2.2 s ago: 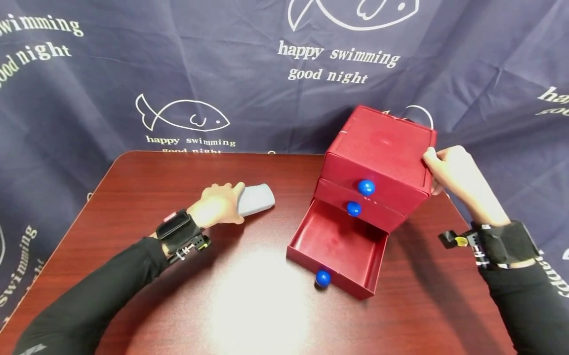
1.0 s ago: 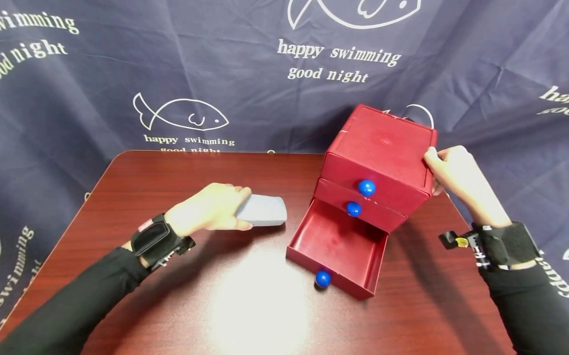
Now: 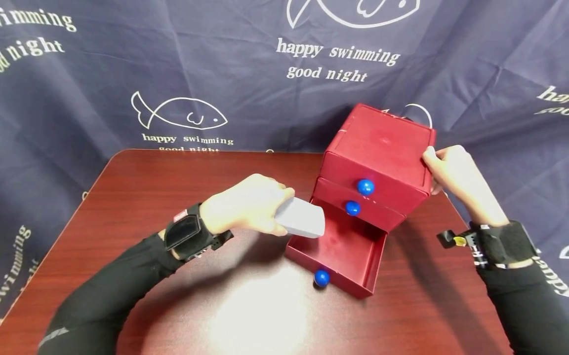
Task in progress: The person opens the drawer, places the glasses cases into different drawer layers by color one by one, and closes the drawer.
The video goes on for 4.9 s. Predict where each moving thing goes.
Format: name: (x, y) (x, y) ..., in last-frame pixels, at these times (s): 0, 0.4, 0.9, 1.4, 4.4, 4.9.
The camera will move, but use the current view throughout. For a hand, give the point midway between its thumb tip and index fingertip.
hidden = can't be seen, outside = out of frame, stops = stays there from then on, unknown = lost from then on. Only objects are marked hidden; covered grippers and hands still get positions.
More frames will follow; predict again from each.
light gray glasses case: (290, 214) (309, 225) (323, 235) (333, 242) hidden hidden
left hand: (278, 220) (300, 226) (316, 235) (325, 241) unknown

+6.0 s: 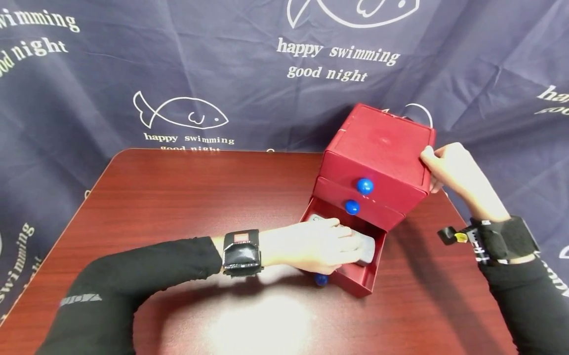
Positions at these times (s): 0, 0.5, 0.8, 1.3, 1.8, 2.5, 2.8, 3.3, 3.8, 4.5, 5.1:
red drawer with blue knob: (334, 250) (334, 250) (334, 250) (334, 250) (334, 250) (334, 248) (334, 247) (335, 243) (339, 236) (343, 225) (345, 221)
left hand: (351, 259) (329, 284) (320, 292) (322, 287) (327, 285) (332, 285) (333, 283) (339, 273) (345, 264) (352, 243) (353, 237)

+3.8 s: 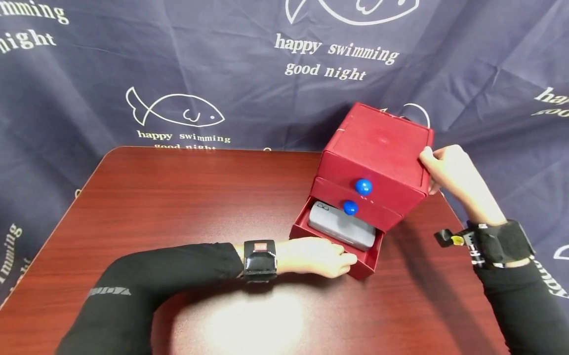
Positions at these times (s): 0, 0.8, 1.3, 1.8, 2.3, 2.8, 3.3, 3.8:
red drawer with blue knob: (336, 237) (340, 225) (343, 221) (344, 220) (344, 219) stops
left hand: (343, 265) (350, 243) (350, 237) unknown

